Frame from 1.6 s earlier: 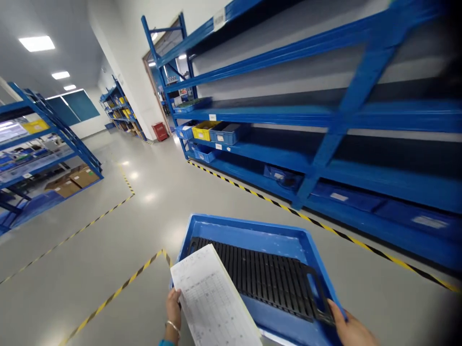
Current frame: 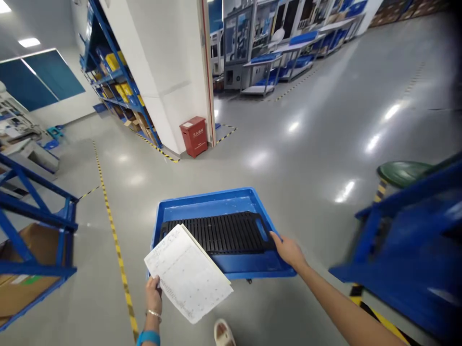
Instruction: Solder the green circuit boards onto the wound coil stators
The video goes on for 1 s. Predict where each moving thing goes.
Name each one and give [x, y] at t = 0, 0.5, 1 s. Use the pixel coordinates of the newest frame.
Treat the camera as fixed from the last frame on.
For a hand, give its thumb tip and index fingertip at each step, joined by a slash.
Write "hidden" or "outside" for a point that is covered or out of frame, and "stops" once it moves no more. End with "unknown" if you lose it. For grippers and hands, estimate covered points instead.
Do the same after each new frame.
blue plastic tray: [219, 235] [180, 171] [172, 157]
black slotted rack: [217, 235] [178, 171] [172, 157]
printed paper sheets: [188, 272] [161, 193] [154, 172]
left hand: [154, 266]/[157, 266] [140, 188]/[141, 189] [138, 168]/[142, 170]
right hand: [268, 236]/[273, 239] [210, 169]/[212, 171] [189, 150]/[187, 155]

